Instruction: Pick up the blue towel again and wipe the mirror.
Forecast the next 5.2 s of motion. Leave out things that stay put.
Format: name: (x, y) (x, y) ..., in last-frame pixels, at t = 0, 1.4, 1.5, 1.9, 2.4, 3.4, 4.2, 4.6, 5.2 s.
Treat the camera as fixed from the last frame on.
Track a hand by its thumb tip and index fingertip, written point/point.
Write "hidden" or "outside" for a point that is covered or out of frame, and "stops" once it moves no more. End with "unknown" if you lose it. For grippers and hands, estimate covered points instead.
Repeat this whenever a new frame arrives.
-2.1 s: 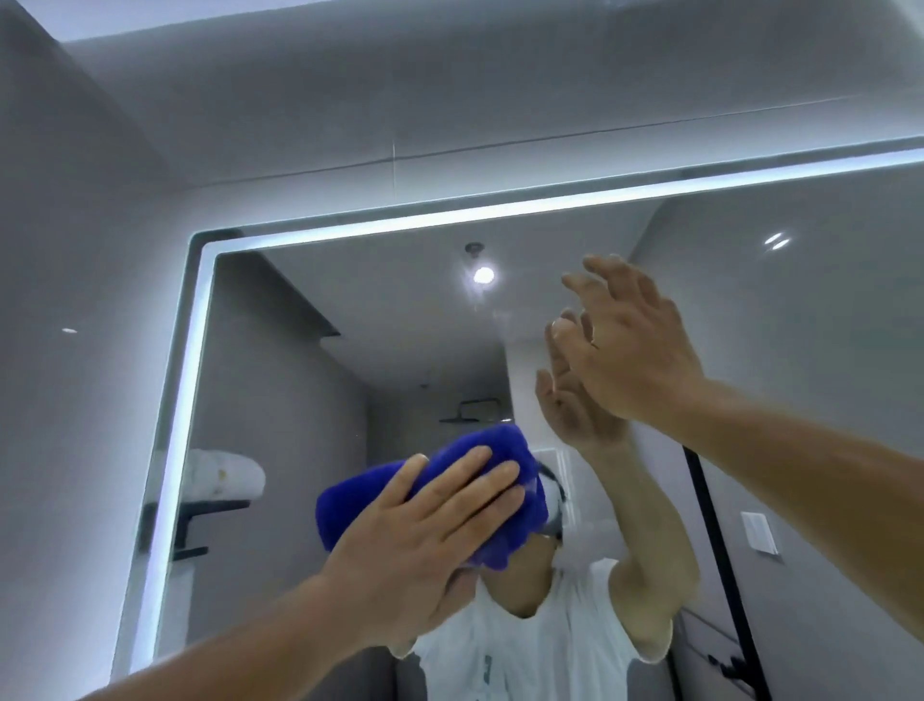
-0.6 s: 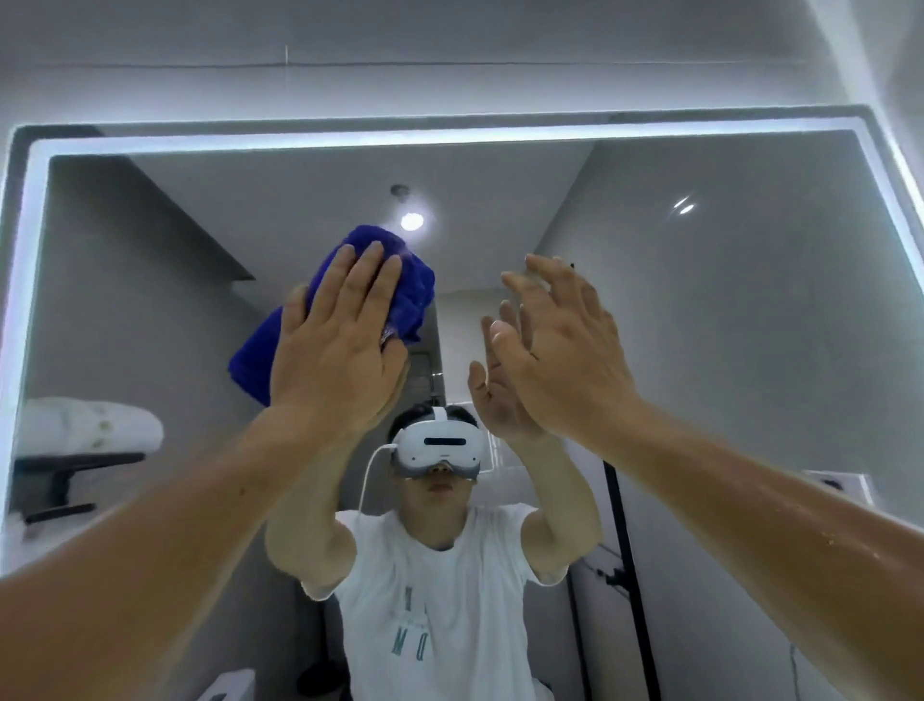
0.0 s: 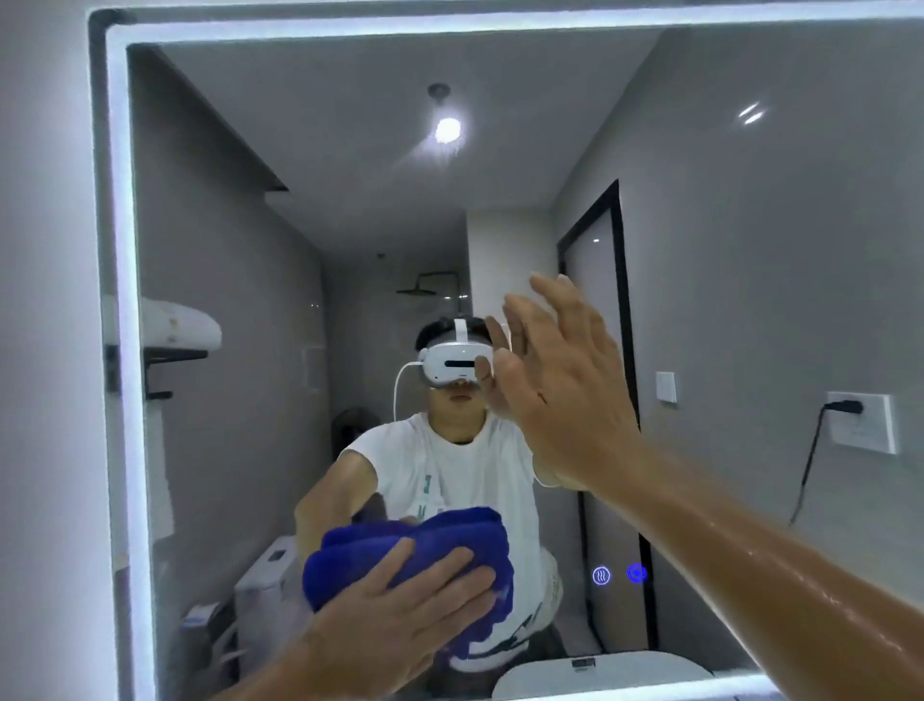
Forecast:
blue towel: (416, 575) (394, 660) (381, 612) (382, 525) outside outside (173, 673) (144, 440) (187, 658)
left hand: (398, 605)/(474, 559) (412, 687)/(461, 659) (402, 635)/(451, 614) (435, 537)/(416, 485) outside outside (221, 694)/(218, 641) (206, 437)/(164, 387) (229, 691)/(238, 630)
right hand: (506, 350)/(508, 301) (512, 530)/(512, 472) (534, 509)/(537, 457) (580, 512)/(592, 461) (519, 580)/(527, 518) (444, 583)/(454, 518) (253, 572)/(280, 504) (263, 563)/(291, 497) (265, 572)/(291, 501)

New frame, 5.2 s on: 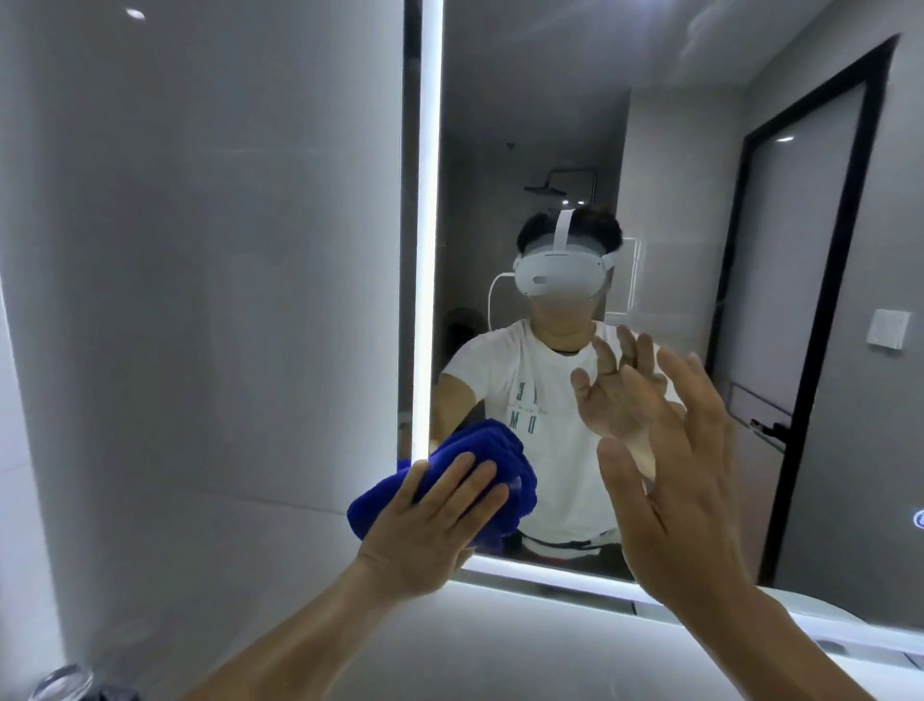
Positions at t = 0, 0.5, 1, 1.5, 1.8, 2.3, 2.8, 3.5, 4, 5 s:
blue towel: (448, 491) (439, 163) (487, 440) (472, 101) (483, 153) (511, 484) (470, 563) (629, 520) (445, 546) (542, 365)
left hand: (475, 526)/(499, 479) (481, 173)/(465, 89) (513, 480)/(548, 438) (498, 150)/(531, 60) (532, 164)/(516, 78) (534, 521)/(562, 481) (467, 581)/(523, 576) (675, 570)/(692, 516) (456, 566)/(496, 547) (531, 393)/(596, 381)
right hand: (613, 433)/(625, 368) (624, 343)/(640, 278) (620, 321)/(642, 259) (651, 297)/(673, 228) (678, 314)/(703, 247) (629, 423)/(643, 362) (658, 459)/(671, 395) (745, 478)/(741, 411) (626, 454)/(634, 389) (658, 278)/(681, 215)

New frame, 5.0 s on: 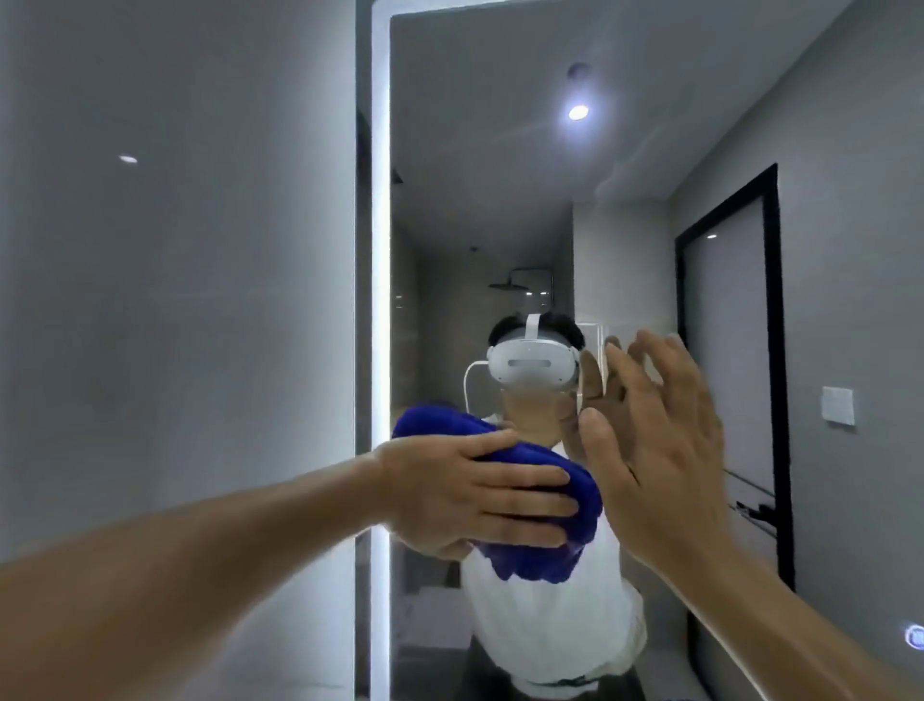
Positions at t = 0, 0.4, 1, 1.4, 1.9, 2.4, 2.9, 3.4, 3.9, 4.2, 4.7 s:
blue towel: (505, 489) (404, 196) (505, 209) (672, 185) (693, 130) (404, 159) (391, 107) (436, 54) (690, 104) (635, 313) (728, 52)
left hand: (496, 520)/(560, 505) (442, 200)/(427, 125) (557, 219)/(550, 149) (722, 227)/(748, 153) (728, 163)/(770, 84) (435, 143)/(398, 81) (426, 81)/(396, 10) (473, 27)/outside (730, 144)/(774, 66) (635, 366)/(706, 308) (800, 45)/outside
right hand: (599, 409)/(613, 346) (589, 357)/(606, 305) (629, 316)/(634, 262) (830, 281)/(825, 232) (820, 261)/(857, 199) (711, 231)/(735, 172) (613, 208)/(642, 128) (663, 185)/(672, 122) (841, 205)/(850, 155) (858, 226)/(846, 179) outside

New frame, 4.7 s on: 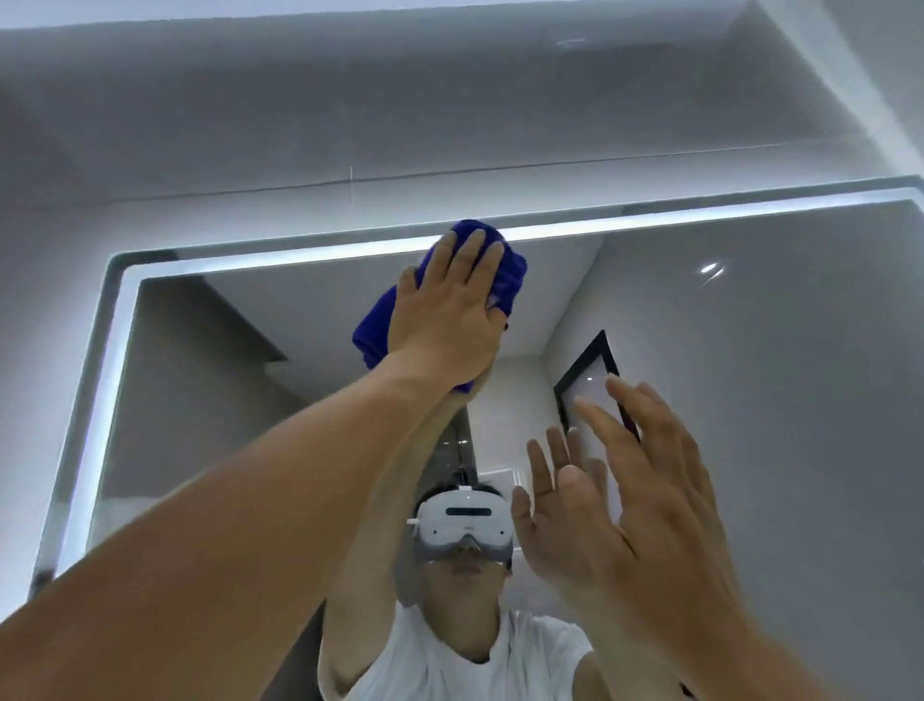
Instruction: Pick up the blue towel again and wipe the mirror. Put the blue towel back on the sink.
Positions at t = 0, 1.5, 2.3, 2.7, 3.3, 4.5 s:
blue towel: (445, 304) (190, 463) outside (109, 563) outside hidden
left hand: (493, 301)/(489, 247) (250, 463)/(237, 392) outside (173, 603)/(191, 507) outside unknown
right hand: (574, 464)/(572, 402) (379, 609)/(399, 520) outside/(430, 589) (296, 698)/(327, 591) outside unknown

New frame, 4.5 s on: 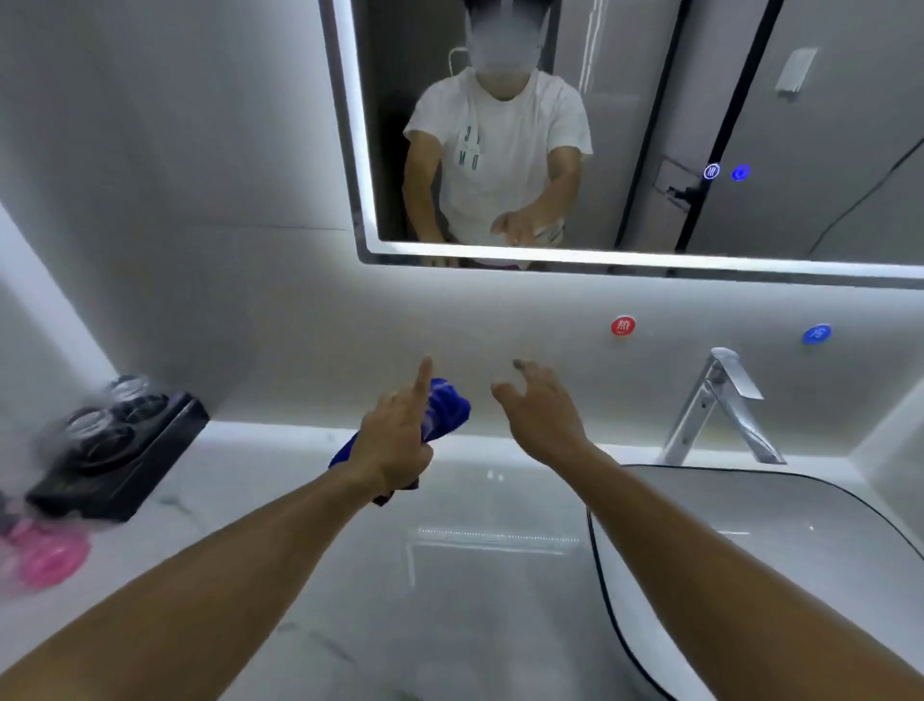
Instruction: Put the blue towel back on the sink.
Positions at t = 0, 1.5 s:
blue towel: (407, 431) (494, 561)
left hand: (421, 441)/(424, 355) (478, 574)/(471, 568)
right hand: (498, 380)/(512, 357) (497, 543)/(505, 519)

